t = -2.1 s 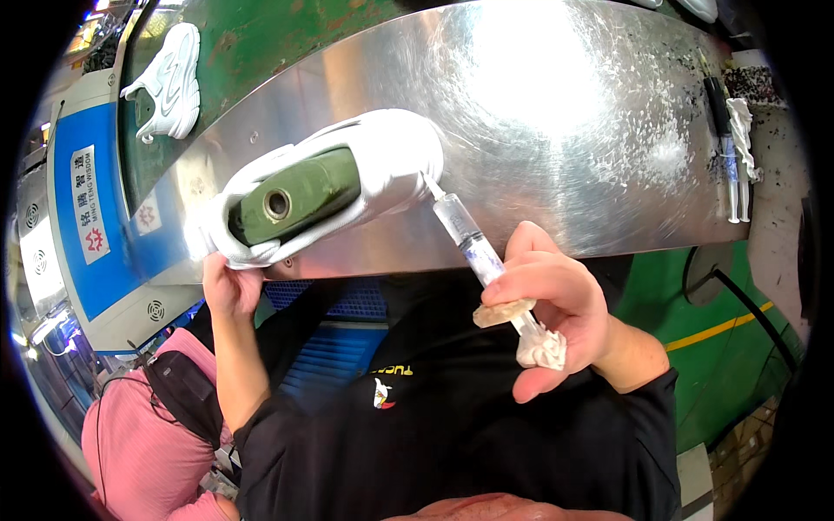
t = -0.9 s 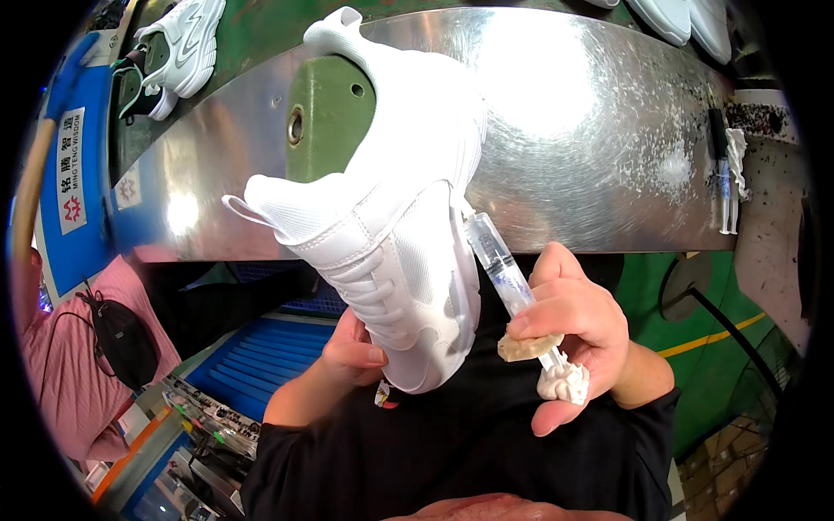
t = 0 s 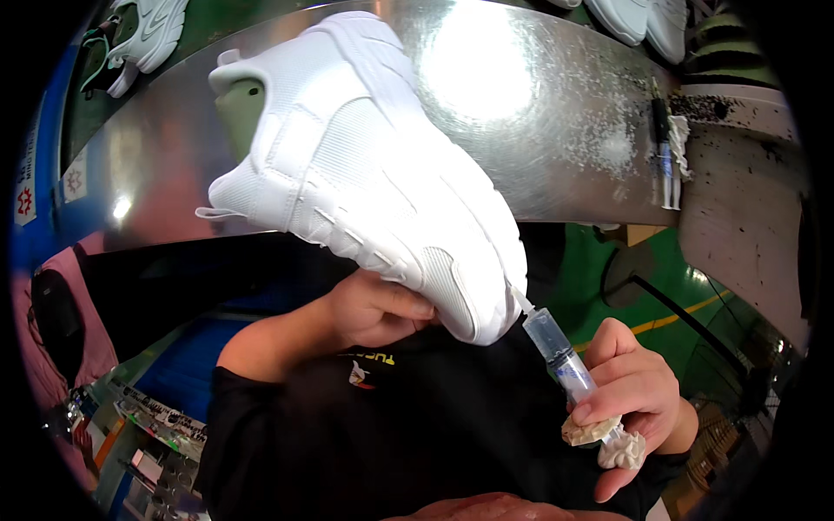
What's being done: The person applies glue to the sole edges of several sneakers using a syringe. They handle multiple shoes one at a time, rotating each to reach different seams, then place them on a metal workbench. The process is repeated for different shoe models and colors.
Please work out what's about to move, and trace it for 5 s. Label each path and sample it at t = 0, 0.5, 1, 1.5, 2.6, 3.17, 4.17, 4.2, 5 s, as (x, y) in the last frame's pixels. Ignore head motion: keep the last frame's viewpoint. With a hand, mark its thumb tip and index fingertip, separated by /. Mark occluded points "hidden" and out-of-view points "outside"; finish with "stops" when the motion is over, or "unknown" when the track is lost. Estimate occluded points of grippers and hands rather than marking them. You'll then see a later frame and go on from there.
clear glue syringe with padded plunger: (575, 378) (612, 367) (583, 347) (561, 337) (582, 197) (594, 194) (610, 193) (611, 190) (507, 134)
white sneaker on green last: (371, 182) (439, 158) (454, 126) (450, 114) (274, 153) (316, 118) (264, 96) (265, 91) (231, 66)
left hand: (420, 308)/(465, 257) (510, 253)/(543, 218) (538, 225)/(565, 195) (540, 215)/(573, 198) (170, 216)/(189, 168) (173, 84)/(199, 55) (160, 76)/(196, 22) (165, 68)/(202, 17) (185, 56)/(212, 3)
right hand: (593, 508)/(577, 417) (574, 486)/(597, 404) (525, 409)/(555, 373) (520, 374)/(536, 356) (529, 264)/(571, 204) (543, 264)/(588, 203) (585, 253)/(610, 191) (589, 255)/(612, 193) (711, 288)/(557, 137)

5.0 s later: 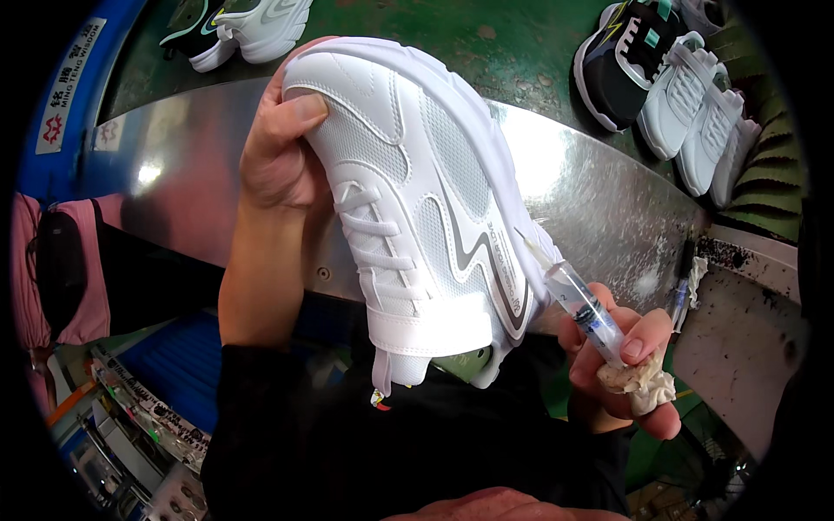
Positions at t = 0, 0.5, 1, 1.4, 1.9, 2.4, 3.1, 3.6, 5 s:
clear glue syringe with padded plunger: (597, 326) (586, 308) (582, 315) (583, 324) (672, 305) (633, 297) (631, 294) (628, 293) (638, 340)
white sneaker on green last: (417, 208) (399, 194) (402, 195) (410, 200) (448, 226) (469, 273) (600, 50) stops
white sneaker on green last: (267, 26) (267, 26) (267, 26) (267, 26) (267, 26) (267, 26) (267, 26) outside (442, 127)
left hand: (308, 108)/(347, 46) (303, 122)/(344, 45) (309, 115)/(338, 44) (305, 116)/(337, 49) (318, 105)/(349, 64) (352, 346)/(368, 286) (521, 53)/(487, 55) (341, 21)/outside (423, 14)/(395, 33)
right hand: (676, 440)/(630, 352) (654, 442)/(618, 337) (652, 446)/(601, 344) (644, 450)/(602, 349) (688, 391)/(682, 301) (597, 345)/(625, 298) (592, 335)/(625, 289) (609, 310)/(638, 270) (630, 356)/(644, 315)

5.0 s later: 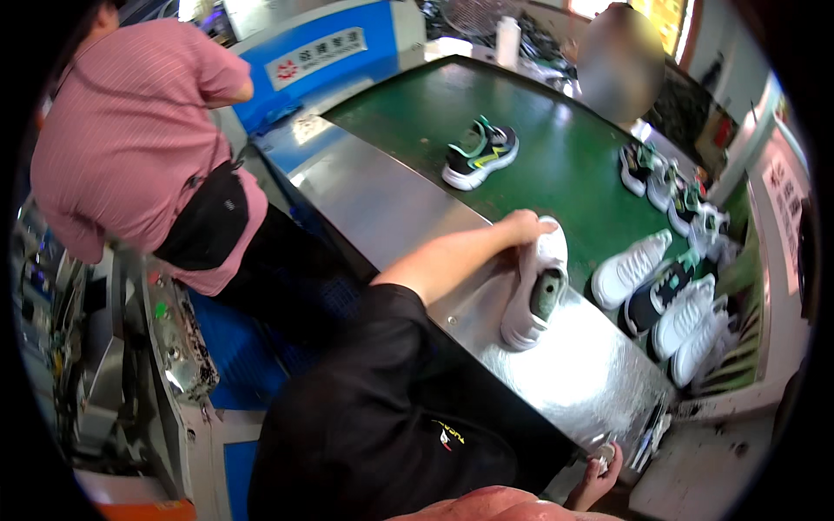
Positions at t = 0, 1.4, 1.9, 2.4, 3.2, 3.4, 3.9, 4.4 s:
clear glue syringe with padded plunger: (605, 453) (616, 310) (617, 321) (610, 335) (588, 357) (584, 362) (570, 398) (562, 406)
white sneaker on green last: (537, 283) (546, 242) (554, 235) (579, 245) (569, 279) (565, 286) (542, 310) (538, 314)
left hand: (551, 225)/(531, 228) (546, 302)/(572, 256) (548, 285)/(566, 244) (542, 262)/(557, 240) (532, 232)/(552, 243) (531, 227)/(551, 239) (530, 214)/(553, 228) (531, 223)/(552, 237)
right hand: (597, 458)/(612, 442) (680, 353)/(635, 309) (667, 379)/(637, 325) (649, 393)/(623, 344) (616, 422)/(595, 364) (609, 425)/(589, 369) (597, 454)/(576, 403) (585, 462)/(568, 413)

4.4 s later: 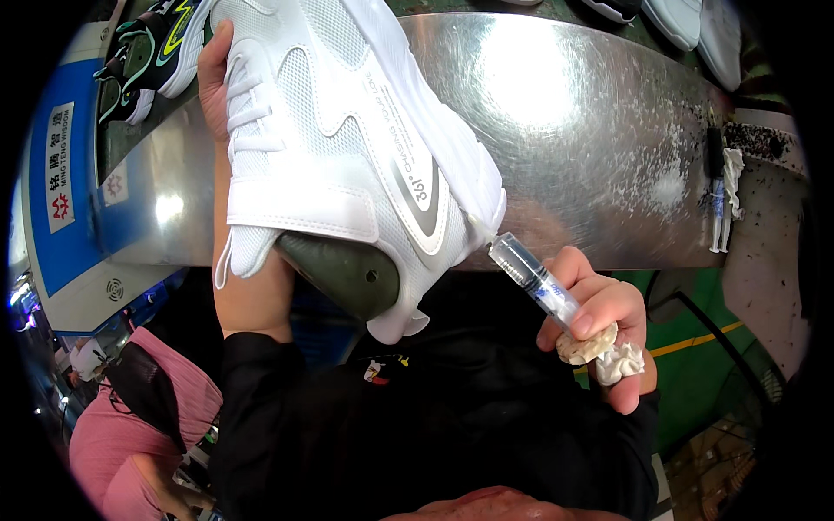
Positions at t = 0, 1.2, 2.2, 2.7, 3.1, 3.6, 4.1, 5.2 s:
clear glue syringe with padded plunger: (555, 300) (486, 268) (491, 353) (599, 440) (619, 434) (589, 404) (576, 392) (638, 266)
white sneaker on green last: (352, 156) (334, 217) (353, 237) (405, 238) (449, 233) (467, 202) (457, 194) outside
left hand: (212, 37)/outside (253, 307)/(268, 258) (385, 372)/(430, 287) (464, 355)/(506, 317) (522, 313)/(565, 275) (549, 290)/(583, 251) (560, 288)/(597, 254) outside
right hand: (630, 427)/(570, 330) (490, 395)/(485, 300) (521, 485)/(493, 389) outside/(587, 482) outside/(595, 471) (531, 452)/(559, 429) (535, 418)/(551, 409) (631, 313)/(629, 279)

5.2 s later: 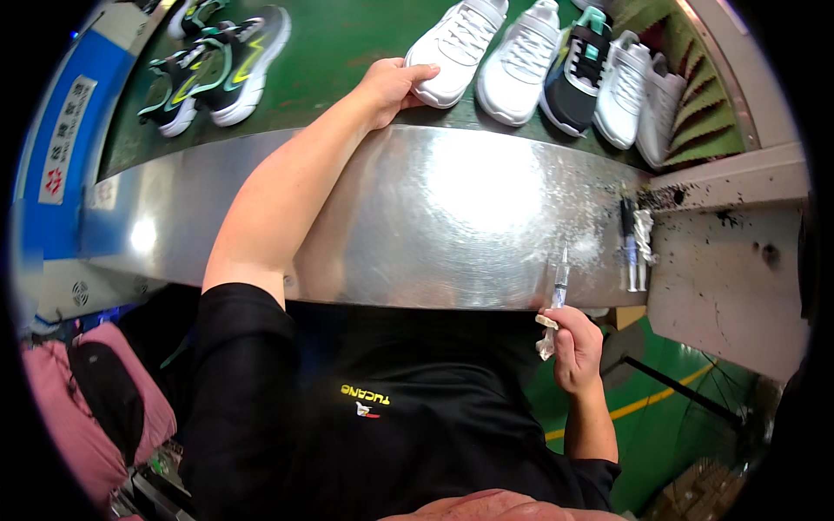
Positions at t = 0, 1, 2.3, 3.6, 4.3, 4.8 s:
clear glue syringe with padded plunger: (556, 300) (596, 304) (589, 321) (471, 244) (523, 262) (526, 254)
black sneaker with mint trim: (241, 68) (248, 58) (369, 199) (116, 257) (146, 221) (319, 187)
left hand: (431, 67)/(430, 72) (246, 78)/(229, 63) (363, 88)/(353, 81) (333, 258)/(351, 123) (329, 210)/(334, 99) (306, 160)/(339, 106)
right hand: (554, 333)/(552, 312) (595, 326)/(592, 321) (584, 357)/(595, 304) (706, 514)/(526, 290) (659, 471)/(571, 302) (633, 378)/(557, 275)

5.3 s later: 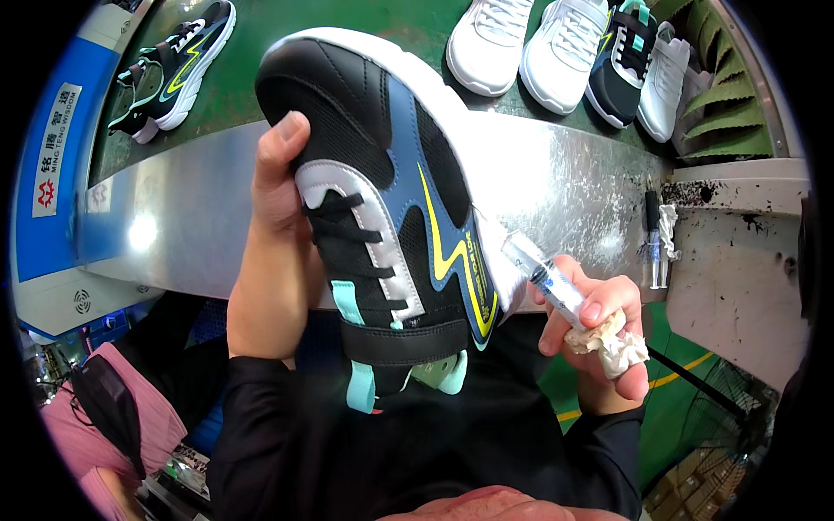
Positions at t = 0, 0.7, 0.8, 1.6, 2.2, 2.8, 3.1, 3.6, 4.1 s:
clear glue syringe with padded plunger: (563, 294) (553, 345) (554, 347) (526, 328) (504, 321) (494, 354) (524, 403) (592, 446) (589, 427)
black sneaker with mint trim: (391, 208) (392, 224) (391, 222) (336, 236) (356, 268) (373, 269) (384, 270) (459, 276) (487, 266)
left hand: (274, 117)/(345, 89) (285, 74)/(319, 78) (286, 74)/(320, 80) (213, 201)/(243, 188) (296, 369)/(310, 315) (368, 397)/(401, 339) (381, 394)/(424, 357) (483, 375)/(517, 349) (530, 337)/(552, 315)
right hand: (643, 415)/(581, 319) (612, 429)/(566, 366) (611, 430)/(565, 367) (542, 422)/(528, 350) (501, 411)/(504, 339) (510, 454)/(496, 377) (546, 495)/(526, 425) outside/(586, 476) (542, 497)/(574, 450)

